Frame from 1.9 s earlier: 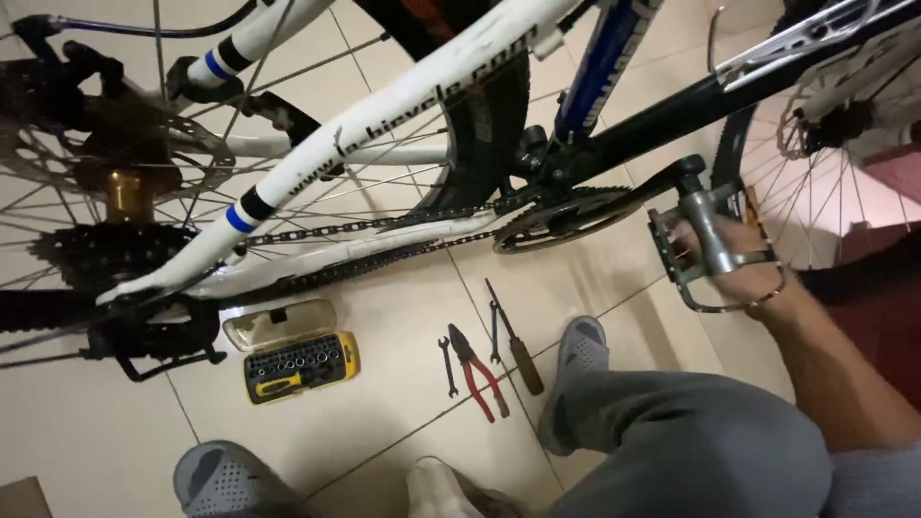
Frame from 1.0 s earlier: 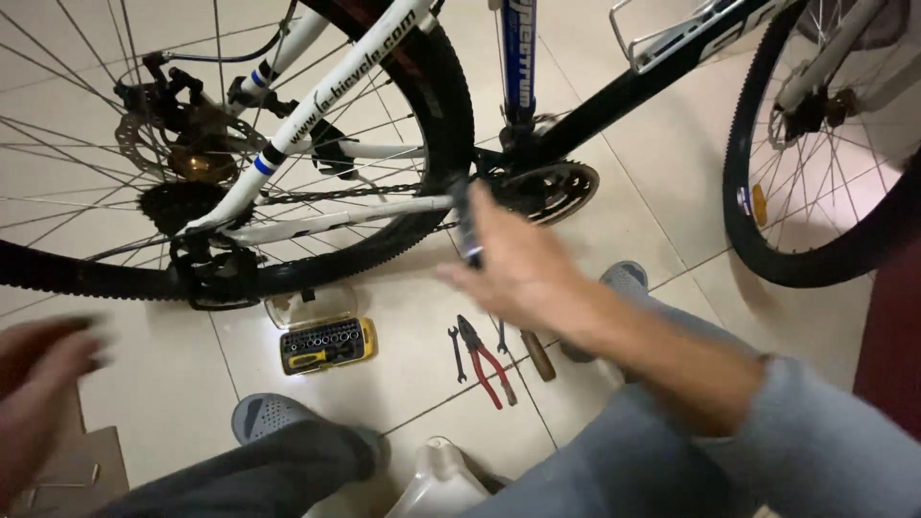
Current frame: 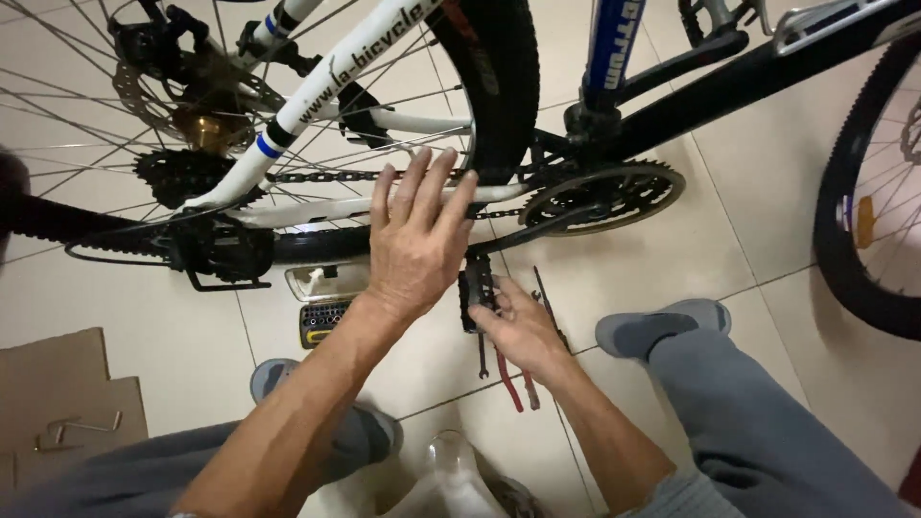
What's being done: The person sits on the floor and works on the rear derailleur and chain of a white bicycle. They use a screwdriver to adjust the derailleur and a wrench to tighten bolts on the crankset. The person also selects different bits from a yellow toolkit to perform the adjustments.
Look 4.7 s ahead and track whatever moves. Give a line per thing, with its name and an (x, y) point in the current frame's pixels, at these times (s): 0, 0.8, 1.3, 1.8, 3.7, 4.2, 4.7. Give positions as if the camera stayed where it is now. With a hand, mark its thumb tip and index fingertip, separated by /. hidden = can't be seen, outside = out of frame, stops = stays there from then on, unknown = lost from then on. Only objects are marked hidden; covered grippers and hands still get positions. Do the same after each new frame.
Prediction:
white and black bicycle: (511, 137) (511, 137) (492, 123) (501, 134) (356, 152) (339, 163) (341, 160)
bicycle pedal and crank: (478, 288) (471, 282) (471, 295) (471, 283) hidden hidden (663, 257)
left hand: (470, 213)/(475, 172) (408, 221)/(419, 212) (353, 81)/(338, 45) (384, 72)/(363, 39) (301, 74)/(301, 36) (305, 99)/(291, 56) (313, 87)/(311, 43)
right hand: (462, 310)/(479, 285) (470, 306)/(469, 297) (468, 302)/(467, 298) (469, 292)/(465, 285) unknown

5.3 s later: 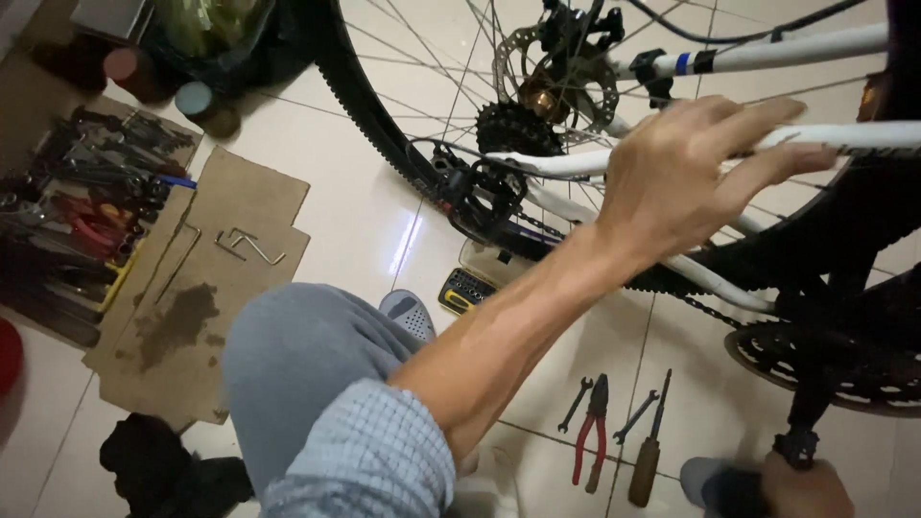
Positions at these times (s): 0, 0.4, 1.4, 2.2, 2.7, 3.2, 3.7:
bicycle pedal and crank: (799, 449) (787, 438) (779, 451) (787, 451) (788, 451) (794, 461) (804, 474)
left hand: (804, 169)/(789, 106) (406, 177)/(401, 195) (437, 131)/(444, 172) (451, 170)/(437, 151) (392, 146)/(439, 149) (437, 191)/(442, 187) (438, 182)/(446, 183)
right hand: (774, 456)/(788, 485) (762, 438)/(776, 470) (784, 438)/(776, 477) (789, 444)/(782, 478) (786, 438)/(775, 461) (794, 447)/(783, 456) (815, 464)/(805, 479)

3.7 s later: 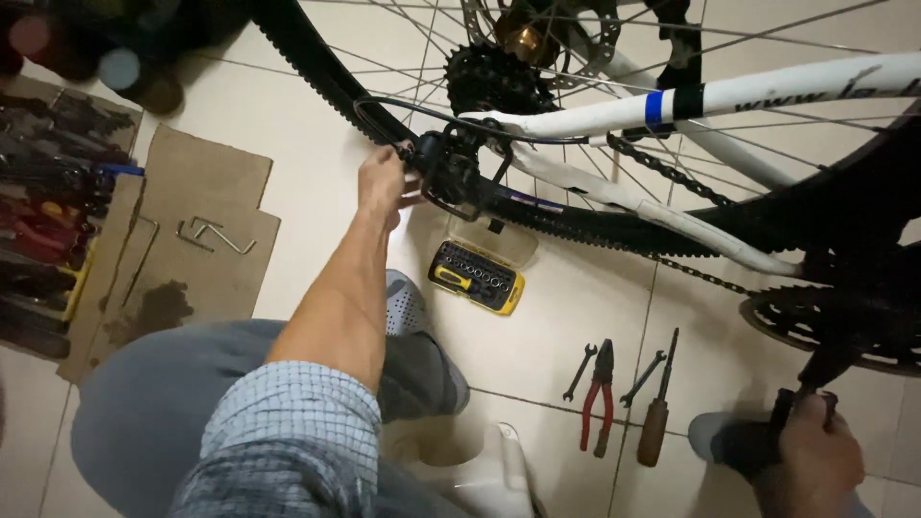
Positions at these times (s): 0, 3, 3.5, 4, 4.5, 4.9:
white and black bicycle: (748, 158) outside outside outside outside outside
bicycle pedal and crank: (806, 409) (911, 460) (911, 460) (819, 435) (690, 382) (851, 401)
left hand: (403, 145)/(413, 145) outside outside/(834, 113) outside/(799, 156) outside/(830, 161) outside/(820, 176)
right hand: (820, 403)/(809, 416) outside outside (789, 431)/(845, 433) (679, 403)/(709, 372) (876, 438)/(918, 379)

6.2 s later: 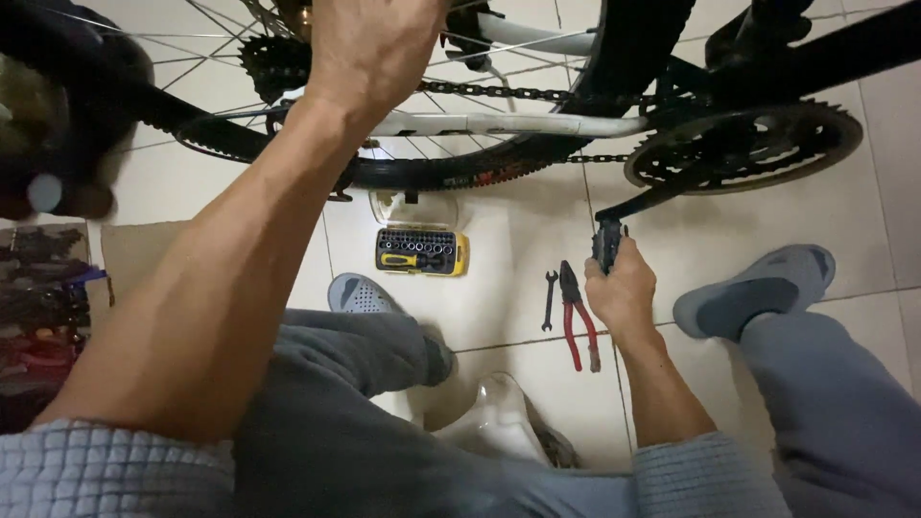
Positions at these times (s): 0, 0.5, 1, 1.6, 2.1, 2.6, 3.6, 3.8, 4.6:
yellow bit toolkit case: (420, 240) (420, 240) (422, 231) (458, 239) (465, 246) (462, 252) stops
right hand: (594, 261)/(608, 254) (597, 253)/(606, 245) (578, 251)/(620, 231) (552, 318)/(573, 303) (534, 325)/(547, 305) (537, 329)/(546, 314) stops

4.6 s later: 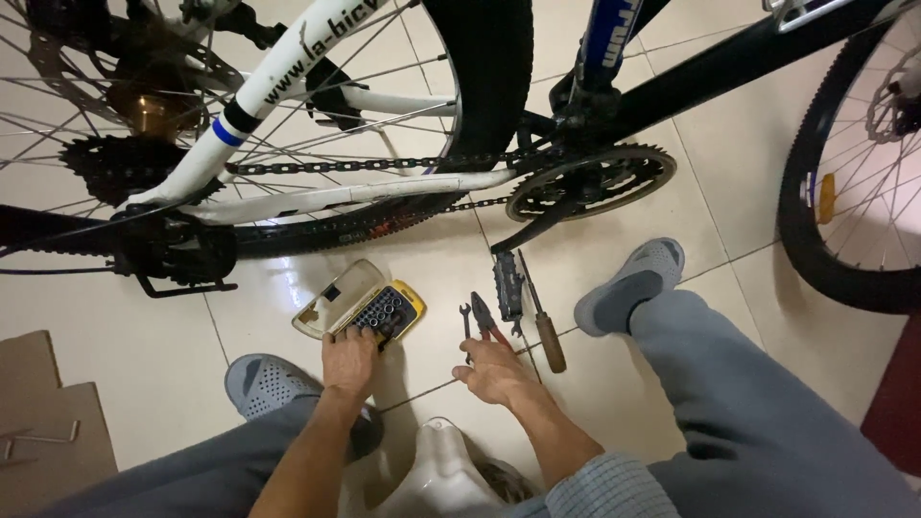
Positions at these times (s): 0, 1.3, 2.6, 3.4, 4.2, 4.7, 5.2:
left hand: (367, 339)/(365, 335) (331, 330)/(325, 328) (350, 337)/(350, 338) (347, 338)/(345, 343) (355, 341)/(344, 343) (353, 340)/(352, 332) (360, 343)/(357, 338)
right hand: (457, 370)/(466, 350) (433, 362)/(445, 338) (424, 366)/(432, 344) (440, 361)/(446, 340) (432, 363)/(438, 341) (430, 365)/(437, 344) (438, 364)/(444, 344)

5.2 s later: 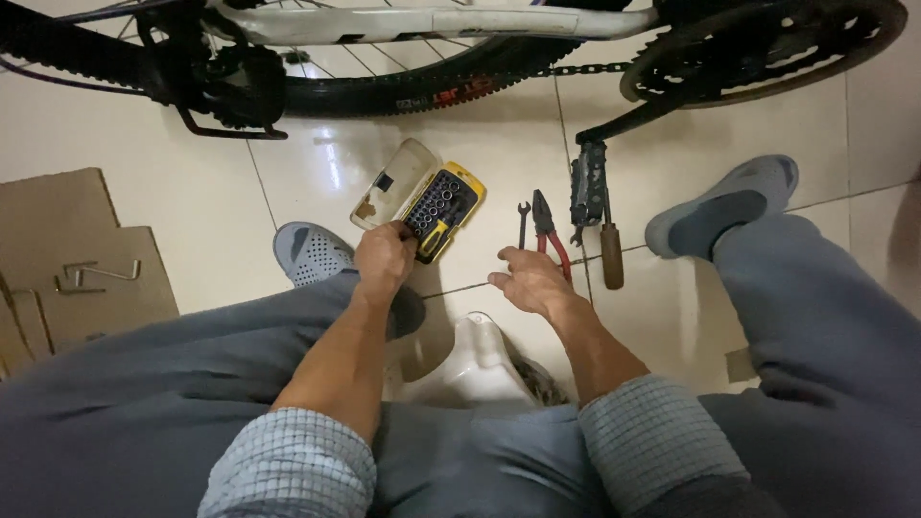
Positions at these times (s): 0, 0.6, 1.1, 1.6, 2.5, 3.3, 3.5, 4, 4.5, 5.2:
wooden-handled screwdriver: (609, 227) (609, 227) (609, 227) (609, 227) (609, 227) (609, 227) (609, 227) (609, 223) (599, 237) (481, 283)
left hand: (412, 242)/(409, 236) (411, 240)/(408, 234) (411, 234)/(409, 230) (406, 235)/(406, 229) (424, 232)/(413, 225) (440, 231)/(428, 228) (440, 231)/(430, 227) (435, 232)/(432, 224) (426, 242)/(424, 224) (433, 224)/(427, 216)
right hand: (495, 277)/(504, 258) (504, 279)/(514, 265) (505, 281)/(514, 268) (505, 281)/(513, 267) (494, 280)/(499, 266) (546, 265)/(563, 257) (541, 271)/(563, 256) (577, 240)/(585, 246) (592, 233)/(607, 209) (465, 266)/(465, 247)

